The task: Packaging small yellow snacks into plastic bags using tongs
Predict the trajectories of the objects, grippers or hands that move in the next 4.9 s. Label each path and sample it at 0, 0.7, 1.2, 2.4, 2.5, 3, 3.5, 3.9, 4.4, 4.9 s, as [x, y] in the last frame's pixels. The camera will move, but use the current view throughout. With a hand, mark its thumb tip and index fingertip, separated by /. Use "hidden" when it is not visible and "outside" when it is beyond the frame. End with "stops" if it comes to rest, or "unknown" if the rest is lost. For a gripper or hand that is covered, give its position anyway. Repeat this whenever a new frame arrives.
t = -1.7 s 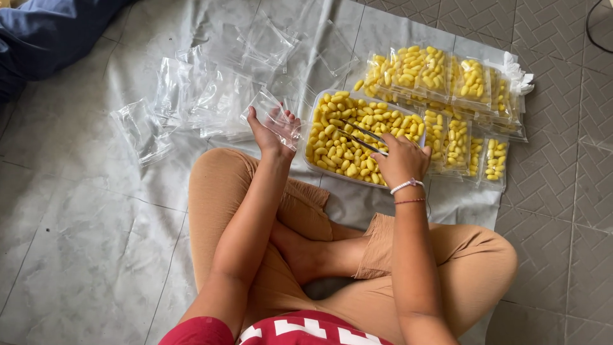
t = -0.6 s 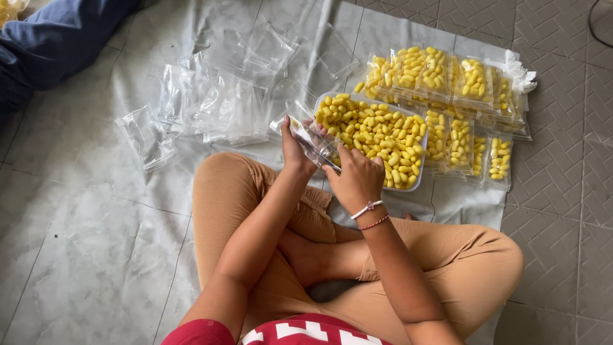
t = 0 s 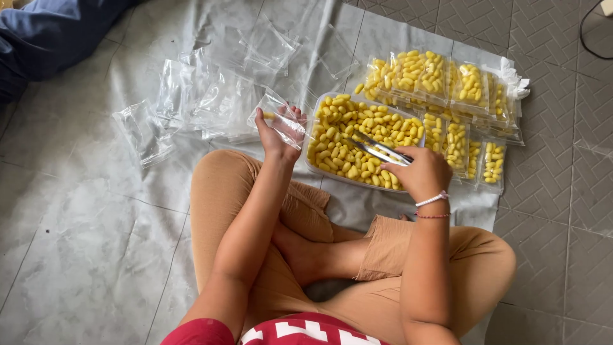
metal tongs: [381, 149] [352, 145] [359, 142] [333, 143] [331, 143] [328, 139] [330, 141] [334, 139] [330, 140] [330, 144]
small clear plastic bag: [283, 120] [283, 118] [281, 118] [302, 122] [302, 121] [307, 124] [308, 124] [311, 124] [310, 125] [314, 130]
small yellow snack: [269, 115] [271, 113] [269, 114] hidden hidden hidden [302, 106] [303, 100] [294, 103] [298, 105]
left hand: [259, 107]/[284, 108] [259, 107]/[286, 110] [258, 107]/[284, 110] [285, 104]/[311, 111] [284, 104]/[311, 110] [293, 106]/[318, 114] [293, 105]/[319, 111] [301, 107]/[326, 113] [296, 105]/[291, 89] [300, 109]/[300, 97]
right hand: [385, 167]/[395, 152] [352, 162]/[367, 151] [365, 156]/[374, 144] [342, 158]/[349, 156] [339, 158]/[345, 153] [335, 158]/[345, 149] [337, 161]/[353, 151] [339, 160]/[353, 147] [339, 160]/[349, 141] [332, 162]/[348, 150]

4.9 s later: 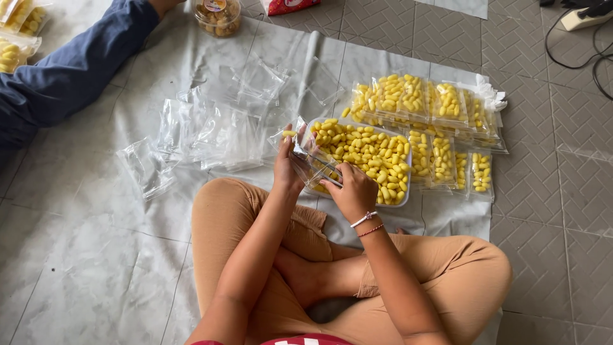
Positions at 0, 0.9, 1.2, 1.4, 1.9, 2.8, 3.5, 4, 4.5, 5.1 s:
metal tongs: [320, 168] [385, 164] [380, 167] [376, 167] [368, 163] [372, 157] [400, 169] [408, 169] [405, 165] [359, 177]
left hand: [290, 137]/[289, 126] [279, 131]/[290, 131] [279, 138]/[290, 138] [282, 133]/[293, 133] [282, 136]/[293, 135] [279, 136]/[292, 134] [274, 135]/[287, 133] [274, 133]/[291, 129] [280, 133]/[299, 132] [288, 137]/[281, 130]
right hand: [324, 184]/[337, 172] [382, 184]/[394, 176] [379, 183]/[385, 184] [374, 183]/[384, 180] [366, 180]/[382, 173] [369, 174]/[382, 169] [399, 184]/[413, 176] [414, 179]/[422, 168] [412, 175]/[418, 163] [371, 188]/[373, 173]

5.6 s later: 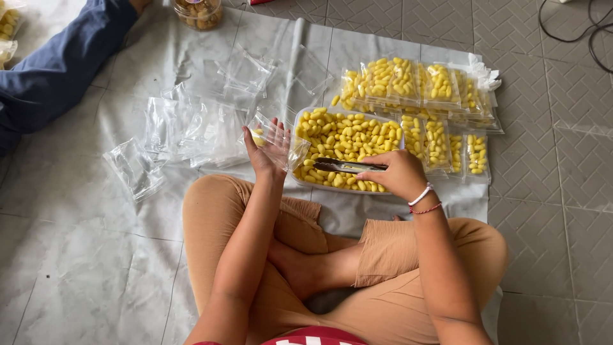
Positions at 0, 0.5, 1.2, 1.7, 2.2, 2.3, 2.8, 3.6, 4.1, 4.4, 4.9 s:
metal tongs: [350, 167] [324, 160] [316, 158] [319, 158] [319, 157] [317, 158] [317, 159] [316, 162] [323, 158] [331, 156] [326, 149]
small clear plastic bag: [278, 143] [293, 144] [294, 143] [293, 143] [297, 143] [298, 144] [295, 147] [298, 144] [297, 142] [310, 145] [299, 139]
small yellow snack: [259, 131] [274, 129] [278, 124] [274, 123] [280, 122] [281, 123] [279, 124] [280, 122] [278, 121] [292, 129] [277, 123]
small yellow snack: [258, 141] [275, 137] [273, 131] [270, 132] [277, 130] [277, 130] [274, 131] [276, 128] [285, 133] [290, 136] [276, 131]
left hand: [241, 129]/[260, 123] [261, 127]/[280, 120] [280, 128]/[291, 117] [279, 127]/[289, 115] [285, 127]/[297, 114] [287, 128]/[298, 116] [289, 132]/[299, 119] [288, 129]/[298, 116] [279, 124]/[295, 113] [305, 138]/[311, 122] [288, 125]/[296, 111]
right hand: [362, 177]/[364, 162] [332, 172]/[337, 158] [321, 172]/[329, 158] [327, 173]/[337, 159] [322, 172]/[334, 158] [321, 174]/[334, 161] [322, 174]/[337, 162] [319, 175]/[332, 163] [333, 169]/[339, 156] [345, 165]/[347, 149] [337, 162]/[345, 148]

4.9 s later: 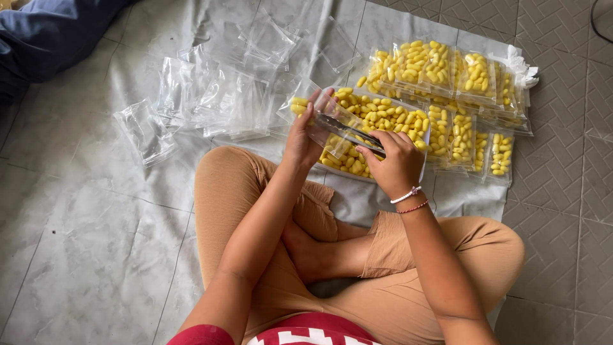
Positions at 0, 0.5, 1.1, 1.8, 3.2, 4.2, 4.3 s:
metal tongs: [351, 134] [358, 138] [356, 133] [359, 134] [415, 139] [377, 138] [367, 136]
small clear plastic bag: [322, 121] [321, 119] [327, 117] [331, 124] [298, 111] [313, 115] [316, 117]
small yellow snack: [300, 101] [298, 101] [304, 97] [313, 102] hidden [292, 96] [297, 98]
small yellow snack: [298, 109] [296, 110] [304, 105] [310, 111] hidden [290, 103] [295, 105]
left hand: [312, 104]/[321, 89] [307, 103]/[316, 88] [316, 106]/[322, 90] [325, 111]/[340, 105] [282, 97]/[297, 90] [300, 103]/[311, 93] [306, 104]/[316, 94]
right hand: [360, 149]/[371, 135] [368, 152]/[379, 136] [364, 145]/[372, 130] [369, 147]/[377, 129] [421, 151]/[432, 139] [386, 149]/[393, 136] [373, 146]/[380, 136]

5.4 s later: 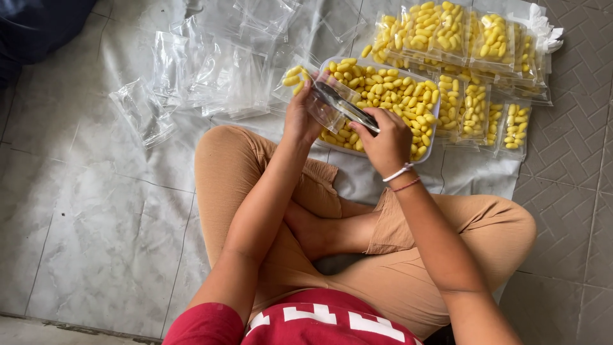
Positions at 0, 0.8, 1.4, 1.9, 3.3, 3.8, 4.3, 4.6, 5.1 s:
metal tongs: [347, 107] [382, 88] [386, 113] [347, 111] [412, 111] [399, 116] [380, 111] [344, 103] [388, 108]
small clear plastic bag: [318, 95] [312, 93] [297, 90] [325, 92] [300, 89] [297, 90] [309, 89] [319, 94] [293, 89]
small yellow snack: [306, 75] [299, 74] [279, 72] hidden hidden hidden hidden hidden hidden
small yellow snack: hidden hidden hidden hidden hidden hidden [334, 98] [307, 80] hidden
left hand: [308, 79]/[318, 71] [301, 81]/[312, 72] [283, 78]/[291, 66] [315, 81]/[326, 71] [288, 77]/[300, 67] [285, 77]/[295, 68] [294, 77]/[305, 69] [310, 80]/[321, 71] [284, 77]/[291, 68]
right hand: [349, 124]/[364, 111] [396, 103]/[401, 84] [397, 125]/[403, 110] [351, 123]/[358, 110] [420, 121]/[427, 107] [411, 124]/[415, 112] [388, 122]/[393, 107] [348, 119]/[360, 106] [393, 124]/[406, 105]

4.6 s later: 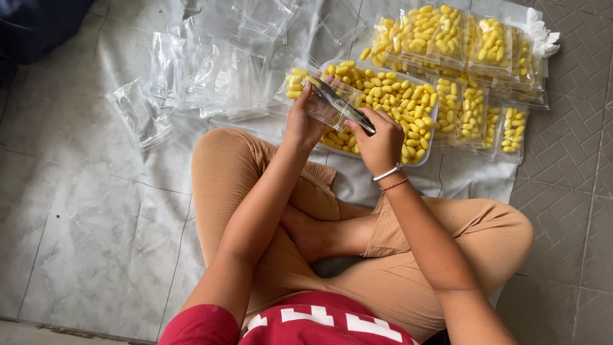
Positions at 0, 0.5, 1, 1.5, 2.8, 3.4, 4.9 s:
metal tongs: [343, 105] [387, 112] [385, 120] [389, 119] [391, 132] [407, 119] [389, 128]
small clear plastic bag: [318, 96] [292, 91] [297, 91] [307, 90] [295, 91] [301, 92] [306, 89]
left hand: [309, 83]/[320, 73] [283, 79]/[290, 70] [285, 79]/[295, 70] [293, 78]/[302, 68] [286, 77]/[290, 78] [290, 83]/[295, 83] [294, 71]/[303, 71]
right hand: [347, 122]/[359, 109] [391, 128]/[404, 109] [398, 128]/[401, 115] [402, 131]/[408, 114] [403, 141]/[410, 128] [416, 129]/[423, 115] [401, 137]/[405, 124]

